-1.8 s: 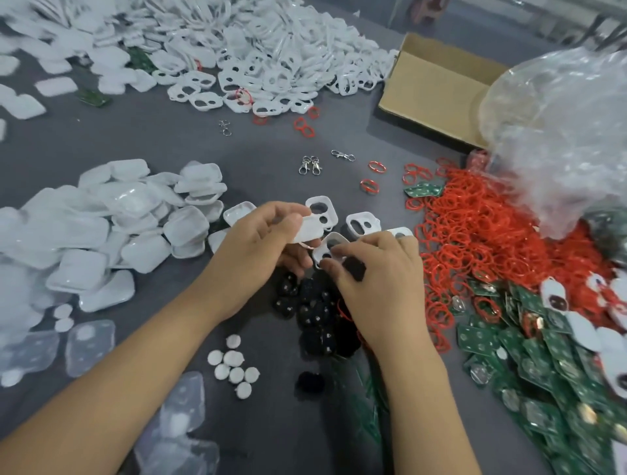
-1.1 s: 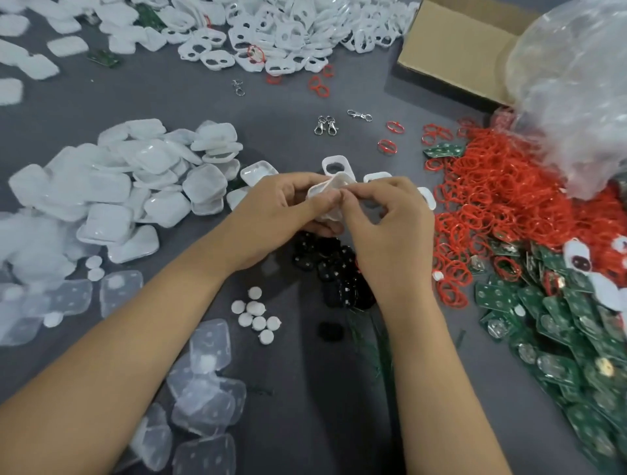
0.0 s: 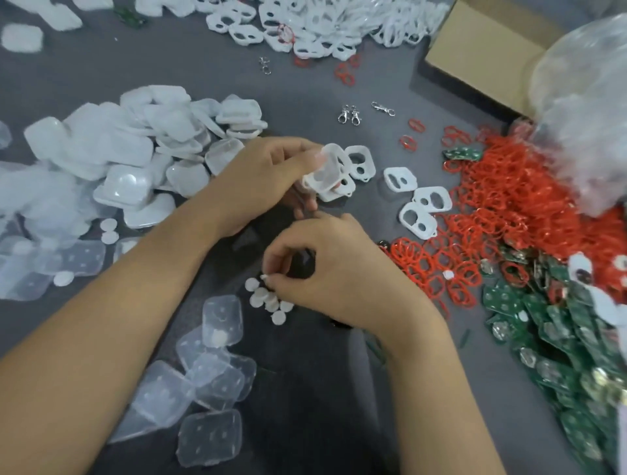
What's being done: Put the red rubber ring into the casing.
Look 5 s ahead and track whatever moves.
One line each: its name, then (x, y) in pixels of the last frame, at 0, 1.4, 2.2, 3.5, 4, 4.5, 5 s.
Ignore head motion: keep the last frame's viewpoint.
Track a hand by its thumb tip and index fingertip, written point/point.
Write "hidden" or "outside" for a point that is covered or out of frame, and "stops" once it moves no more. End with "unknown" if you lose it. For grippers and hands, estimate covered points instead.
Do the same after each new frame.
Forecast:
white front casing with two holes: (324, 170) (337, 183) (360, 207) (362, 207) (405, 207) (536, 431) outside
red rubber ring: hidden hidden hidden (411, 201) (413, 223) (558, 442) outside
black oval component: hidden hidden (369, 201) (367, 211) (405, 211) (530, 425) (513, 474)
white back cover: hidden (326, 194) (350, 218) (363, 228) (392, 238) (525, 464) outside
left hand: (316, 156)/(332, 166) (335, 164)/(353, 187) (362, 176)/(375, 203) (362, 209)/(370, 215) (405, 217)/(418, 219) (560, 454)/(560, 441) outside
right hand: (272, 277)/(268, 276) (363, 224)/(358, 215) (384, 199)/(382, 200) (421, 203)/(426, 183) (424, 222)/(425, 223) (576, 437)/(579, 452) (565, 410)/(612, 375)

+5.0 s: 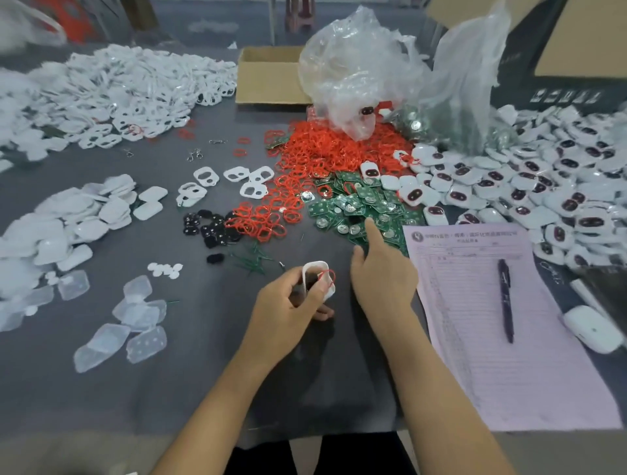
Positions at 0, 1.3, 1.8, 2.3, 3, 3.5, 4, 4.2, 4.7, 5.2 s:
white front casing with two holes: (316, 277) (292, 290) (287, 290) (314, 302) (303, 291) (313, 280) (315, 302) (311, 298) (289, 296) (244, 325)
red rubber ring: (327, 277) (301, 283) (295, 282) (329, 295) (366, 282) (358, 283) (353, 287) (352, 288) (349, 288) (322, 302)
black oval component: (312, 277) (285, 285) (281, 284) (311, 294) (297, 281) hidden hidden hidden (293, 278) (293, 278)
white back cover: (325, 291) (312, 304) (307, 302) (324, 327) (322, 333) stops
translucent plastic insert: hidden hidden hidden (318, 331) (315, 344) stops
green circuit board: hidden (353, 314) (356, 312) (361, 311) (368, 308) stops
left hand: (324, 278)/(326, 273) (294, 292)/(299, 290) (289, 290)/(295, 283) (313, 302)/(317, 296) (299, 285)/(299, 286) (316, 281)/(311, 274) (315, 311)/(322, 277) (314, 307)/(317, 277) (303, 311)/(292, 265) (254, 335)/(248, 303)
right hand: (361, 243)/(373, 212) (350, 323)/(357, 317) (361, 316)/(358, 294) (332, 295)/(329, 295) (373, 282)/(367, 283) (365, 283)/(358, 285) (360, 285)/(355, 288) (360, 286)/(355, 288) (354, 287)/(349, 289) (326, 300)/(321, 293)

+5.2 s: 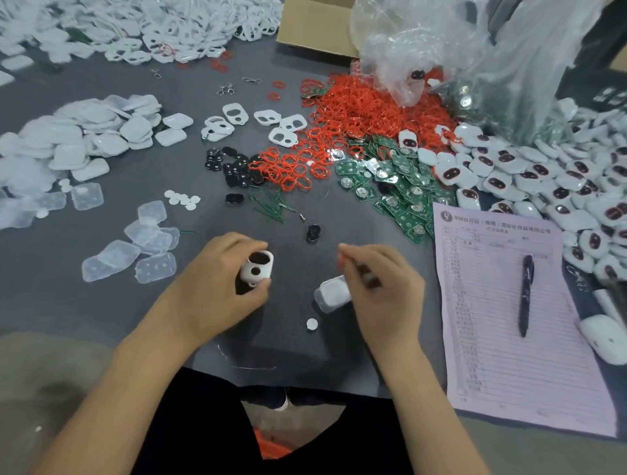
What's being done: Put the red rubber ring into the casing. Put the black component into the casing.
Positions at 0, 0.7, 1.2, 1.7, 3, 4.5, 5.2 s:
red rubber ring: (342, 260) (245, 252) (232, 258) (230, 260) (209, 248) hidden (234, 267)
black oval component: (312, 234) (312, 234) (312, 234) (312, 234) (286, 239) (285, 253) (269, 274)
small white disc: (312, 324) (312, 324) (307, 324) hidden (232, 271) hidden hidden
left hand: (265, 279)/(264, 247) (248, 265)/(243, 268) (228, 275)/(225, 267) (225, 275)/(220, 273) (228, 277)/(224, 264) (226, 278)/(222, 278) (225, 276)/(218, 273)
right hand: (346, 258)/(343, 249) (291, 265)/(287, 270) (306, 329)/(307, 326) (260, 281)/(263, 291) (281, 242)/(283, 234) (279, 260)/(286, 245) (271, 281)/(272, 258)

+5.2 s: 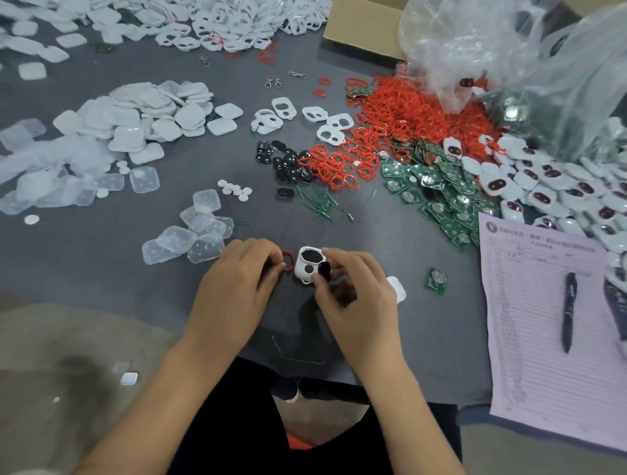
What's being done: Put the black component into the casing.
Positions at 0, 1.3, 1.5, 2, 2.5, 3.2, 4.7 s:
white back cover: (396, 289) (396, 289) (396, 289) (396, 289) (396, 289) hidden (432, 297)
green circuit board: (436, 280) (436, 280) (436, 280) (436, 280) (436, 280) (436, 280) (457, 283)
left hand: (277, 269)/(273, 265) (282, 264)/(279, 259) (278, 260)/(274, 257) (278, 259)/(274, 258) (291, 255)/(283, 259) (323, 271)/(329, 271) (421, 287)/(421, 276)
right hand: (324, 278)/(328, 256) (317, 281)/(305, 259) (314, 274)/(307, 250) (321, 272)/(328, 257) (330, 278)/(330, 277) (339, 265)/(336, 267) (452, 281)/(464, 270)

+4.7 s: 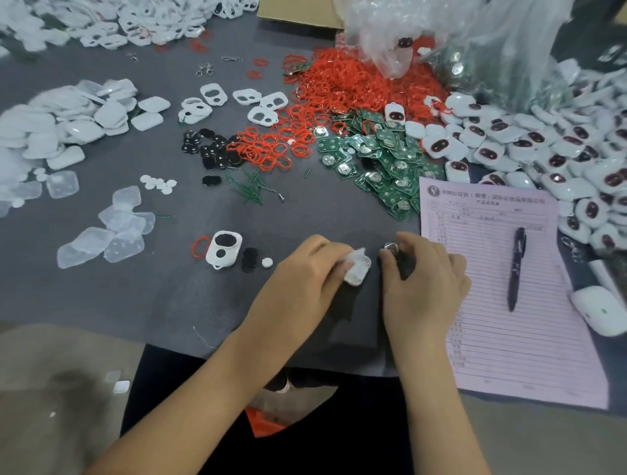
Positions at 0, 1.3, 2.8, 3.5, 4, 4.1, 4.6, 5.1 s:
white front casing with two holes: (223, 249) (223, 249) (223, 249) (223, 249) (223, 249) (223, 249) (214, 262) (236, 268)
red rubber ring: (201, 247) (201, 247) (204, 247) (208, 243) (297, 258) (300, 261) (295, 269) (288, 270)
translucent plastic insert: (353, 259) (306, 260) (297, 258) stops
green circuit board: (392, 252) (402, 260) (330, 255) stops
left hand: (345, 259)/(349, 249) (317, 294)/(317, 270) (184, 242)/(189, 231) (187, 255)/(194, 256) (273, 278)/(280, 268) (249, 258)/(251, 240) (213, 259)/(206, 254) (248, 278)/(242, 253)
right hand: (387, 251)/(400, 238) (387, 247)/(401, 239) (356, 270)/(363, 245) (356, 268)/(353, 254) (293, 268)/(290, 256) (297, 272)/(294, 256) (289, 278)/(293, 257) (287, 281)/(290, 261)

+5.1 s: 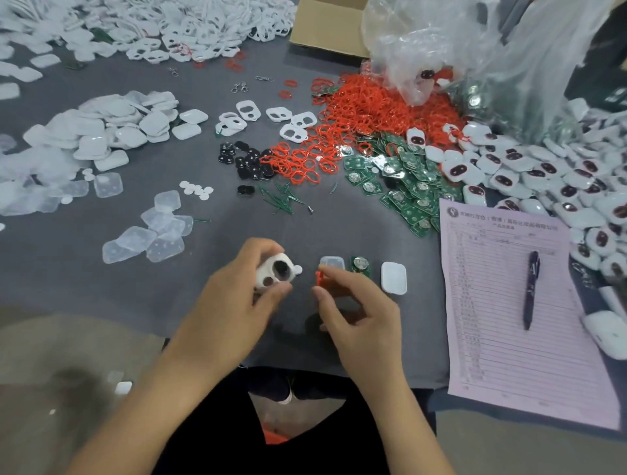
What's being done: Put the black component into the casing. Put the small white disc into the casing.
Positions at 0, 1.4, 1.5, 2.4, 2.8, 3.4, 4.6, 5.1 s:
white front casing with two holes: (275, 272) (322, 310) (321, 311) (327, 281) (329, 285) (227, 268) (299, 255) (303, 250)
red rubber ring: (319, 278) (328, 302) (327, 302) (327, 272) (331, 278) (227, 260) (298, 249) (302, 241)
black oval component: (279, 264) (279, 264) (279, 264) (279, 264) (279, 264) (279, 264) (352, 248) (343, 256)
left hand: (283, 283)/(282, 259) (325, 304)/(328, 327) (325, 303)/(329, 329) (329, 278)/(332, 293) (335, 280)/(335, 298) (245, 269)/(243, 264) (317, 247)/(322, 254) (317, 262)/(310, 234)
right hand: (320, 288)/(323, 269) (332, 308)/(337, 294) (330, 307)/(337, 299) (335, 280)/(330, 293) (337, 275)/(327, 286) (288, 263)/(298, 252) (352, 249)/(348, 240) (340, 263)/(336, 245)

